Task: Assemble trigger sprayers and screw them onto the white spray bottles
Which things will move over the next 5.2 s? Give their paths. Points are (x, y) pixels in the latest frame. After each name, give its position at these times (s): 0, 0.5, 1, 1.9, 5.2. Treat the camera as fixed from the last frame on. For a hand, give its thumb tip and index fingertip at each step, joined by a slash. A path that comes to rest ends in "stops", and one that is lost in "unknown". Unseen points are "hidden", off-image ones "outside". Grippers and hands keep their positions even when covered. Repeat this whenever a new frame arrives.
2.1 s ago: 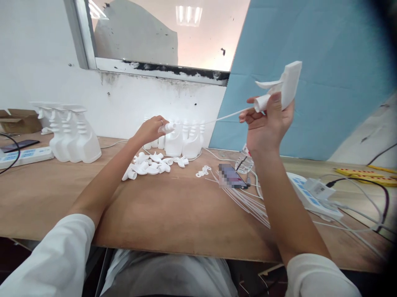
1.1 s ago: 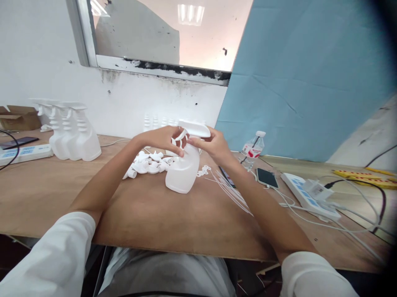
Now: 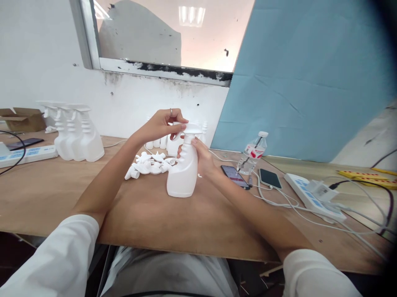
white trigger sprayer with dip tube: (192, 130) (193, 131) (193, 132) (185, 123) (96, 105)
white spray bottle: (183, 172) (183, 174) (184, 176) (169, 152) (109, 138)
left hand: (187, 128)/(181, 128) (188, 130)/(182, 130) (188, 129)/(182, 129) (163, 163)/(162, 150) unknown
right hand: (190, 140)/(183, 139) (189, 139)/(185, 138) (187, 142)/(189, 141) (189, 151)/(187, 133) unknown

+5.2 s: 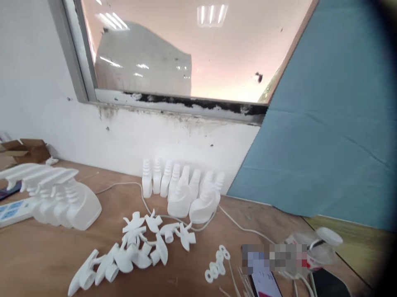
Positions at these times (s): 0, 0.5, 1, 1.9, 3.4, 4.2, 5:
white trigger sprayer head: hidden hidden hidden (167, 287) outside outside (172, 291)
small white ring gasket: (209, 276) (209, 276) (209, 276) (204, 268) outside hidden hidden

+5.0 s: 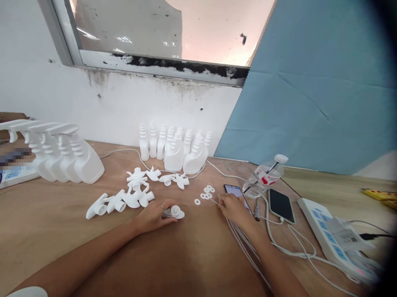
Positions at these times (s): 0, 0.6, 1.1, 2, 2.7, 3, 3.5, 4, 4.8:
white spray bottle: (174, 154) (174, 154) (174, 154) (174, 154) (174, 154) (174, 154) (175, 156) (149, 144) (154, 149)
white trigger sprayer head: (176, 213) (177, 213) (178, 213) (177, 214) (176, 215) (174, 214) (192, 187) (260, 170) (244, 177)
thin translucent dip tube: (231, 224) (250, 199) (213, 223) (202, 202) (186, 204) (185, 188) (185, 147) (225, 149) (210, 161)
left hand: (176, 220)/(177, 206) (179, 220)/(179, 207) (180, 222)/(181, 211) (180, 222)/(181, 213) unknown
right hand: (223, 204)/(222, 207) (235, 183)/(236, 175) (184, 207)/(180, 205) (184, 207)/(181, 212) (178, 213)/(176, 209) (178, 219)/(175, 205) (195, 192)/(193, 175) (256, 172)/(258, 163) (244, 177)/(240, 164)

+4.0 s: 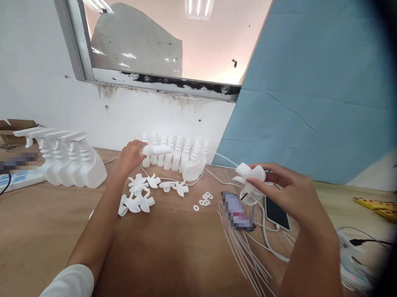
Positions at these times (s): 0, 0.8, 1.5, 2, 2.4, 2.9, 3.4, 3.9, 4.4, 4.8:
white spray bottle: (152, 151) (157, 156) (183, 198) (187, 210) (183, 211) stops
white trigger sprayer head: (251, 175) (237, 181) (200, 170) (195, 173) (193, 176) stops
thin translucent dip tube: (220, 157) (207, 167) hidden hidden hidden hidden hidden hidden hidden hidden
left hand: (143, 154)/(147, 146) (144, 157)/(150, 149) (178, 204)/(182, 189) (187, 192)/(192, 177) (185, 172)/(188, 170) (183, 172)/(185, 172) stops
right hand: (247, 177)/(249, 169) (236, 181)/(234, 170) (207, 175)/(210, 167) (193, 180)/(198, 171) (196, 184)/(187, 181) (191, 186)/(191, 179) (192, 185)/(190, 178) (193, 188)/(191, 178) (193, 189)/(194, 181) (189, 188)/(192, 177)

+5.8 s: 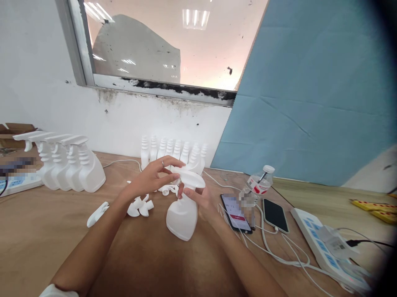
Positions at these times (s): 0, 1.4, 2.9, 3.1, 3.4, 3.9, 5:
white spray bottle: (182, 218) (102, 175) stops
white trigger sprayer head: (189, 177) (90, 144) stops
white trigger sprayer head: (97, 214) (97, 214) (101, 218) (96, 249) (168, 239) (178, 219) (180, 221)
small white ring gasket: hidden (196, 212) (196, 214) (196, 215) (193, 218) (179, 214) hidden
left hand: (179, 176)/(183, 167) (104, 179)/(93, 179) (101, 224)/(106, 209) (89, 257)/(104, 232) (165, 254)/(174, 232) (183, 231)/(186, 220) (177, 228)/(180, 221)
right hand: (183, 190)/(185, 182) (198, 214)/(192, 212) (198, 216)/(194, 216) (197, 216)/(192, 214) (192, 216)/(193, 222) (188, 221)/(178, 207) (187, 226)/(179, 223)

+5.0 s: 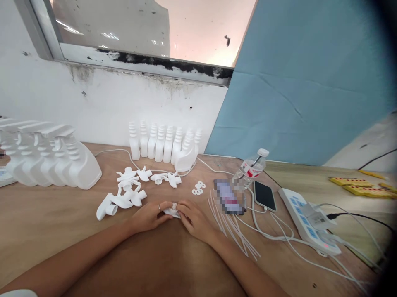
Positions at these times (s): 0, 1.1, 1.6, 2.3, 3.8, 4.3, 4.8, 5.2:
thin translucent dip tube: hidden hidden (225, 225) (222, 220) (201, 194) (202, 185) (197, 195) (196, 191)
right hand: (182, 214)/(173, 212) (180, 216)/(173, 205) (211, 203)/(211, 205) (214, 203)/(207, 192) (196, 191)/(190, 199) (182, 195)/(179, 205) (176, 200)/(176, 209) (176, 200)/(175, 205)

